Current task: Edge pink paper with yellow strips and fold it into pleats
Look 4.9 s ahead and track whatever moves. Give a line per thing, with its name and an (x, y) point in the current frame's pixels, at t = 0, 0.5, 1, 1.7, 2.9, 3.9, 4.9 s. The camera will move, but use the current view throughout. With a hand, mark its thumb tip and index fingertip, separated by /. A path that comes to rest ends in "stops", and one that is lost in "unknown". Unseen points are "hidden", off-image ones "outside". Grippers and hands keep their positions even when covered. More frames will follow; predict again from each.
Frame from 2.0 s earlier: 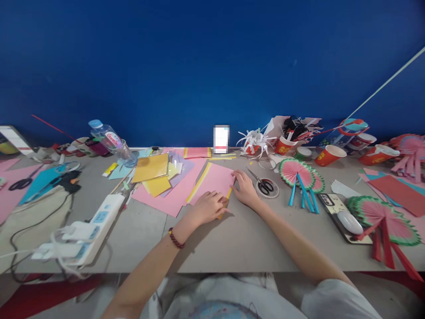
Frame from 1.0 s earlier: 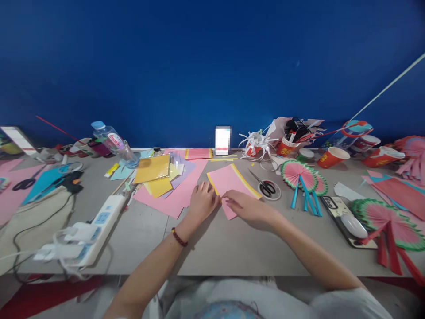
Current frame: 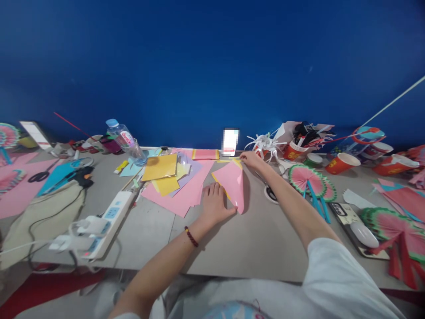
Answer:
bright yellow paper strip: (234, 159) (235, 158) (251, 148) (268, 187) (262, 238) (244, 202) (243, 202)
left hand: (236, 206)/(225, 189) (235, 207)/(225, 190) (236, 207)/(225, 189) (235, 207)/(228, 193) (233, 202)/(242, 199) (235, 201)/(241, 197) (239, 199)/(239, 197)
right hand: (244, 159)/(240, 159) (245, 160)/(243, 162) (256, 155)/(252, 154) (291, 221)/(280, 219) (256, 230)/(255, 230) (243, 197)/(244, 197) (244, 197)/(242, 196)

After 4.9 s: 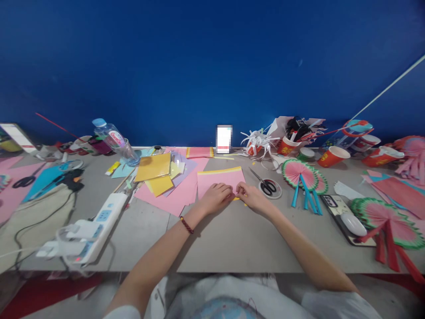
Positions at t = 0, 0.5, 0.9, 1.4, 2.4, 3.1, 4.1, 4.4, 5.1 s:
left hand: (233, 196)/(233, 194) (233, 200)/(234, 200) (231, 200)/(234, 200) (230, 202)/(234, 200) (229, 201)/(234, 201) (229, 202)/(234, 201) (230, 205)/(240, 199) (230, 203)/(240, 199) (226, 202)/(233, 202)
right hand: (238, 194)/(237, 193) (237, 195)/(236, 193) (237, 195)/(237, 194) (243, 200)/(240, 195) (253, 196)/(251, 197) (254, 196)/(251, 198) (256, 194)/(252, 193) (253, 199)/(245, 196) (257, 202)/(253, 202)

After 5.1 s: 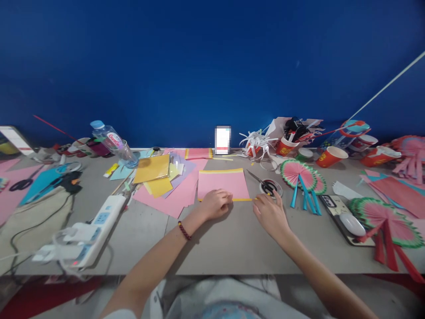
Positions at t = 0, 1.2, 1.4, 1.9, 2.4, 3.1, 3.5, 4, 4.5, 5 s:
pink paper sheet with yellow edges: (222, 184) (219, 181) (221, 183) (219, 183) (218, 183) (226, 185) (226, 182) (233, 191) (228, 180) (230, 182)
bright yellow paper strip: (236, 200) (207, 194) (207, 194) (207, 194) (207, 193) (210, 195) (209, 187) (224, 205) (212, 180) (214, 177)
left hand: (225, 203)/(232, 203) (236, 200)/(237, 203) (238, 201)/(237, 203) (237, 202)/(236, 205) (235, 201)/(238, 204) (241, 207)/(243, 205) (236, 207)/(236, 206) (215, 186)/(217, 187) (215, 189)/(216, 191) (216, 196)/(218, 190)
right hand: (257, 203)/(252, 203) (242, 200)/(239, 202) (241, 200)/(239, 202) (242, 201)/(240, 204) (242, 200)/(240, 203) (250, 193)/(244, 192) (249, 196)/(245, 197) (250, 202)/(247, 205) (245, 174)/(239, 176) (236, 153)/(234, 154)

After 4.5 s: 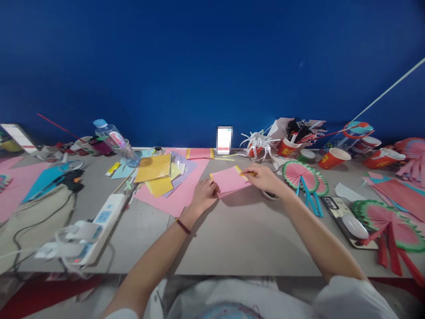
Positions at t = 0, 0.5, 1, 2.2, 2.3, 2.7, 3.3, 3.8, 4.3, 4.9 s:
pink paper sheet with yellow edges: (230, 181) (231, 182) (228, 181) (240, 200) (241, 199) (230, 197) (232, 199) (233, 199) (237, 197) (244, 200)
bright yellow paper strip: (213, 180) (216, 178) (216, 177) (223, 208) (223, 208) (223, 210) (224, 210) (224, 211) (226, 208) (236, 215)
thin pale yellow paper strip: (225, 159) (225, 159) (225, 159) (225, 159) (225, 159) (225, 159) (219, 159) (220, 162) (242, 191) (252, 197)
left hand: (217, 190)/(217, 191) (217, 196)/(220, 190) (218, 198)/(220, 184) (217, 186)/(218, 185) (222, 192)/(219, 189) (231, 211)/(223, 182) (234, 219)/(224, 185) (235, 219)/(224, 186) (239, 216)/(222, 187) (230, 200)/(223, 195)
right hand: (247, 175)/(241, 176) (238, 153)/(235, 154) unknown

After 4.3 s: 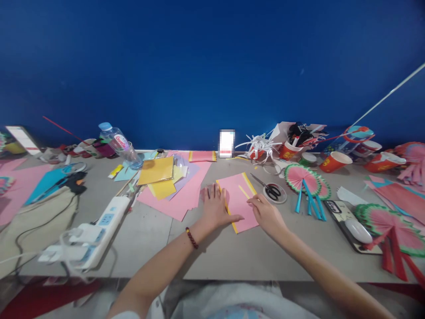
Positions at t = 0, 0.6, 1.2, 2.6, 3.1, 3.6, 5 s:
pink paper sheet with yellow edges: (239, 200) (246, 203) (245, 203) (245, 198) (240, 192) (237, 189) (232, 184)
bright yellow paper strip: (228, 211) (238, 218) (239, 215) (238, 212) (238, 209) (236, 207) (223, 204)
thin pale yellow paper strip: (246, 194) (255, 200) (248, 204) (246, 194) (239, 196) (229, 200) (220, 201)
left hand: (241, 219)/(225, 190) (232, 203)/(226, 198) (228, 212)/(227, 200) (228, 213)/(228, 201) (225, 218)/(223, 202) (227, 220)/(223, 204) (228, 224)/(226, 207)
right hand: (254, 202)/(247, 201) (252, 197)/(254, 204) (248, 187)/(248, 185) (233, 186)/(231, 183) (227, 190)/(229, 192) (218, 196)/(222, 197) (220, 202)/(220, 202)

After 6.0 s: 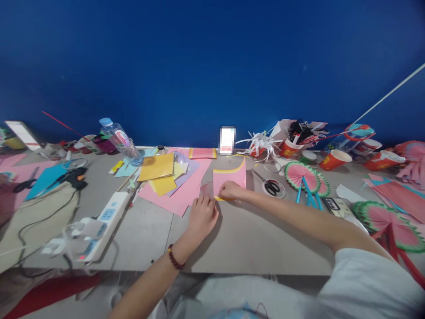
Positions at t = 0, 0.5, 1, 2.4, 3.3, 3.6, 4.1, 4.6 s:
pink paper sheet with yellow edges: (230, 180) (233, 181) (237, 182) stops
bright yellow paper strip: (224, 199) (228, 199) (236, 198) (236, 199) (238, 200) stops
thin pale yellow paper strip: (221, 197) (221, 197) (227, 196) (228, 197) (230, 197) (231, 198) stops
left hand: (213, 207)/(215, 202) (214, 208)/(215, 199) (213, 209)/(215, 200) (213, 208)/(215, 198) (223, 210)/(224, 203) (232, 212)/(231, 198) (231, 212)/(231, 201) (232, 214)/(231, 197)
right hand: (223, 199)/(222, 199) (221, 198)/(222, 199) (229, 194)/(229, 192) (233, 197)/(235, 196) (231, 198)/(235, 195) (231, 197)/(235, 195) (241, 199)/(242, 196) (240, 200)/(244, 195)

